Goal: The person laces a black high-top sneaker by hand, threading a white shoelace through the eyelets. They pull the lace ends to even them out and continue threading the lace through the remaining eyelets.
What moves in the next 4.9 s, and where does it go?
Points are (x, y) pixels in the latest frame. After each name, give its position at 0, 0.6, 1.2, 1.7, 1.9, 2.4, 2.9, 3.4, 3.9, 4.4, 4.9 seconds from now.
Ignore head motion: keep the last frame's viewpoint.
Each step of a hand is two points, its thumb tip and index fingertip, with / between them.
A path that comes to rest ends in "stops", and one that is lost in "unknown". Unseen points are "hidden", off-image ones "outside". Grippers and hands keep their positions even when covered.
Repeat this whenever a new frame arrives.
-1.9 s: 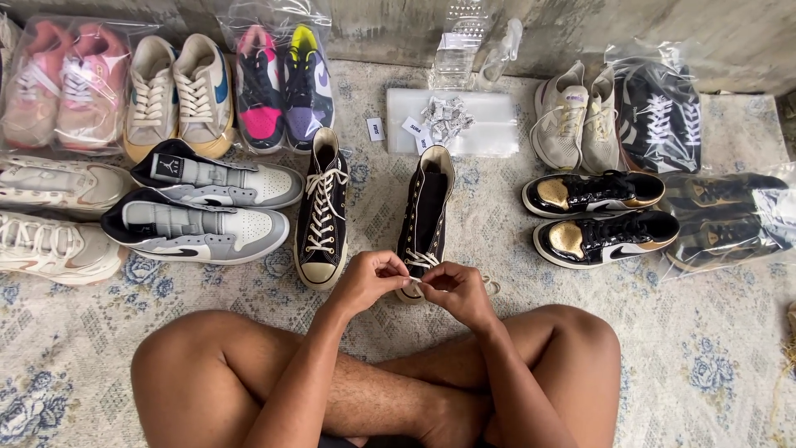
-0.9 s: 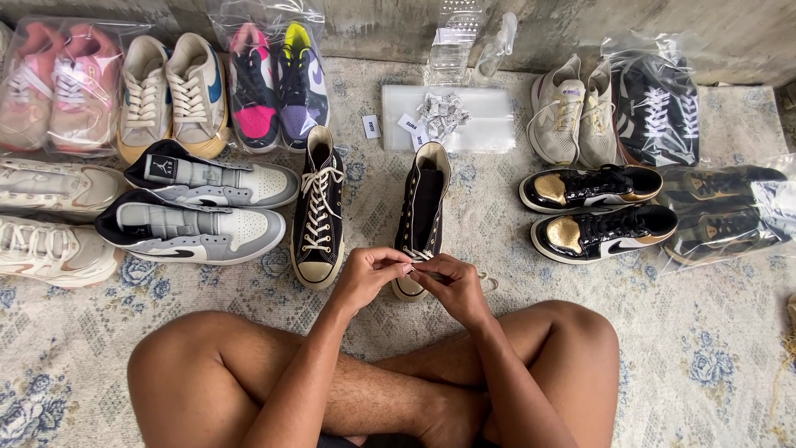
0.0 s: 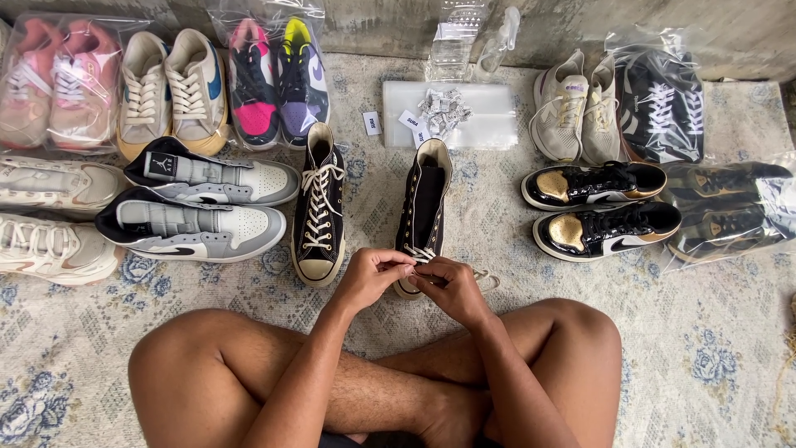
left hand: (407, 270)/(412, 262) (404, 265)/(406, 257) (404, 264)/(404, 255) (397, 258)/(398, 249) (383, 251)/(385, 241) (370, 245)/(376, 240) (366, 249)/(368, 245) (369, 259)/(371, 255) (423, 291)/(426, 260) (429, 278)/(423, 265) (415, 265)/(419, 260)
right hand: (414, 278)/(415, 272) (415, 273)/(410, 265) (417, 271)/(414, 269) (416, 271)/(411, 273) (416, 274)/(412, 277) (427, 287)/(421, 291) (442, 289)/(439, 300) (442, 281)/(440, 291) (433, 275)/(429, 286) (432, 272)/(427, 281) (429, 269)/(422, 278)

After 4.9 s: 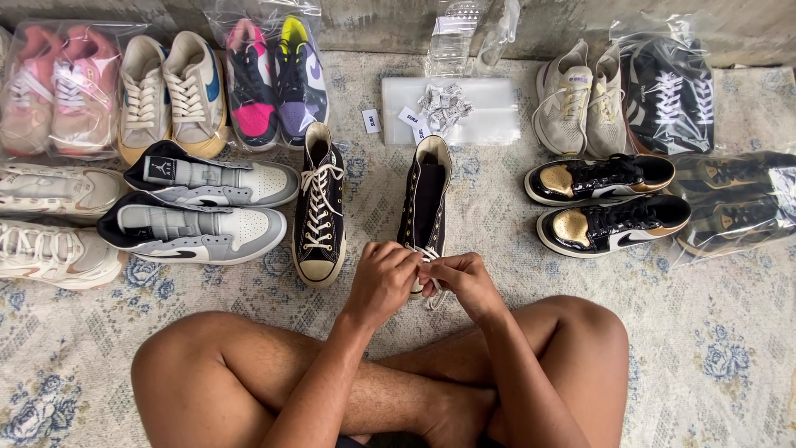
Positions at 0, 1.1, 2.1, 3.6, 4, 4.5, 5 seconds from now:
white shoelace: (427, 266) (416, 265) (424, 260) (408, 228) (409, 236) (414, 263) (423, 266)
left hand: (415, 264)/(419, 259) (367, 260)/(365, 268) (428, 272)/(430, 260) (389, 210)/(393, 202) (386, 222)/(391, 215) (390, 304)/(388, 312) (407, 263)/(397, 242)
right hand: (428, 268)/(421, 277) (455, 277)/(452, 286) (433, 271)/(429, 280) (417, 238)/(412, 239) (418, 243)/(414, 242) (425, 240)/(420, 239) (430, 238)/(425, 237)

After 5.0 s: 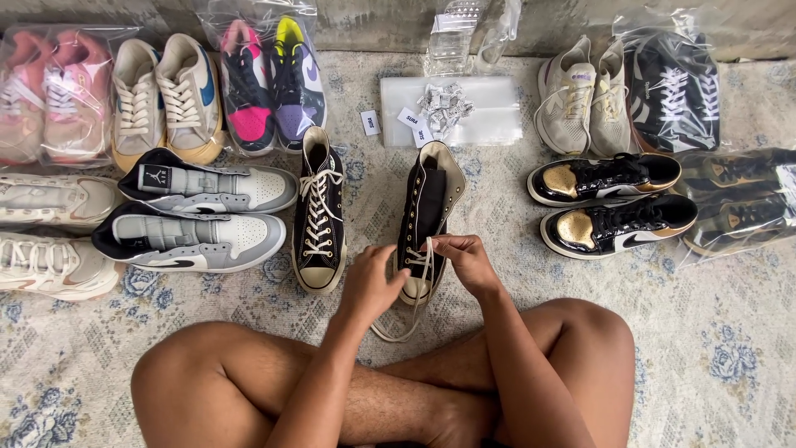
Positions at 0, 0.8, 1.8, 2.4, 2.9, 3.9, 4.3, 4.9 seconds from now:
left hand: (407, 270)/(397, 248) (424, 277)/(403, 243) (424, 276)/(403, 241) (428, 255)/(411, 243) (412, 270)/(410, 268) (408, 272)/(406, 270) (408, 266)/(408, 267) (409, 272)/(411, 276)
right hand: (431, 245)/(426, 244) (421, 247)/(417, 245) (435, 234)/(432, 236) (420, 248)/(417, 249) (420, 264)/(417, 262) (446, 266)/(443, 265) (440, 266)/(439, 265) (433, 269)/(428, 271)

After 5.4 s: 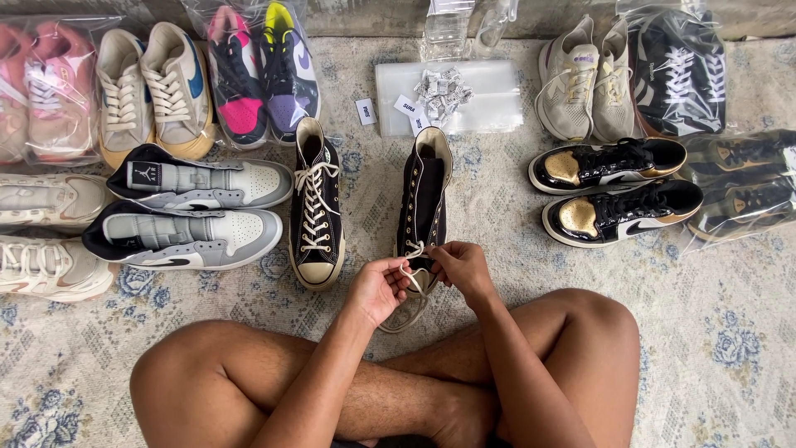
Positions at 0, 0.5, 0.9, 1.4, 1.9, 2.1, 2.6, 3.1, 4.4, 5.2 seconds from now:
left hand: (401, 260)/(404, 262) (397, 247)/(397, 246) (397, 247)/(396, 247) (403, 249)/(400, 249) (404, 251)/(402, 249) (401, 249)/(398, 247) (400, 253)/(399, 251) (411, 258)/(408, 254) (421, 266)/(416, 262) (412, 253)/(406, 250)
right hand: (434, 250)/(432, 257) (423, 259)/(417, 252) (425, 259)/(423, 255) (419, 258)/(417, 255) (421, 275)/(442, 262) (421, 277)/(443, 260) (422, 276)/(442, 266) (425, 264)/(423, 255) (426, 268)/(436, 257) (433, 259)/(438, 252)

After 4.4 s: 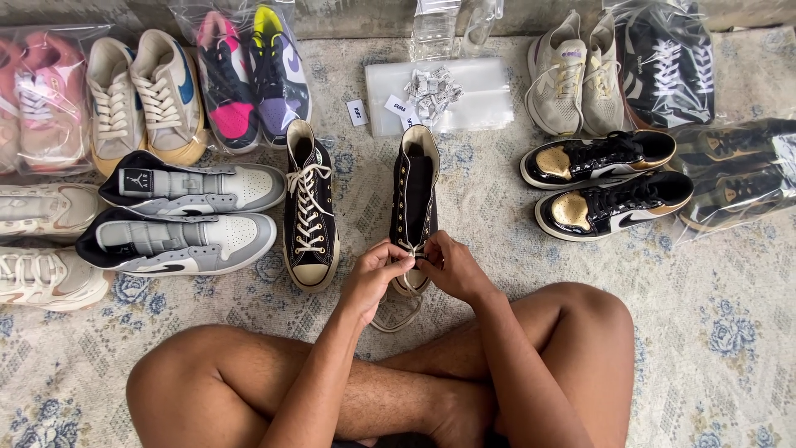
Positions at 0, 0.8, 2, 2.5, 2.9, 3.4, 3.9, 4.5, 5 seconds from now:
left hand: (414, 265)/(409, 260) (404, 252)/(399, 248) (424, 295)/(419, 301) (407, 304)/(407, 307) (404, 268)/(403, 263) (415, 269)/(400, 231) (416, 263)/(401, 231) (408, 252)/(407, 261) (412, 263)/(411, 266)
right hand: (420, 266)/(429, 254) (426, 257)/(431, 250) (413, 252)/(412, 257) (419, 249)/(415, 252) (415, 252)/(413, 253) (416, 249)/(410, 250) (416, 251)/(410, 252) (413, 250)/(412, 254) (419, 254)/(413, 262)

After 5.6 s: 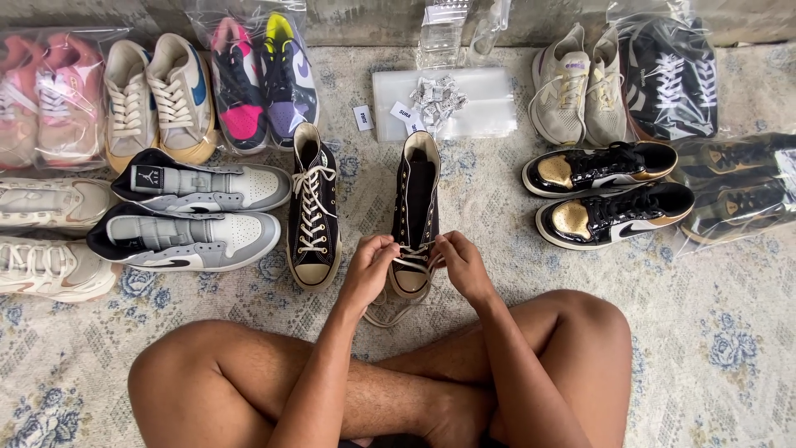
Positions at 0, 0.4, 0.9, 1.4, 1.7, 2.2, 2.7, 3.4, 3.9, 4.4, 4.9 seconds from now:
left hand: (396, 250)/(398, 254) (371, 236)/(376, 251) (327, 226)/(324, 245) (404, 250)/(391, 240) (407, 252)/(397, 257) (409, 276)/(402, 280) (411, 289)/(408, 294) (408, 265)/(409, 258) (409, 262)/(403, 250) (408, 265)/(401, 258) (408, 267)/(403, 261)
right hand: (440, 238)/(433, 248) (466, 231)/(463, 255) (496, 226)/(494, 238) (421, 253)/(432, 246) (420, 253)/(428, 252) (427, 265)/(435, 267) (426, 279)/(429, 281) (421, 266)/(420, 264) (416, 258)/(413, 258) (413, 260)/(407, 261) (410, 260)/(406, 262)

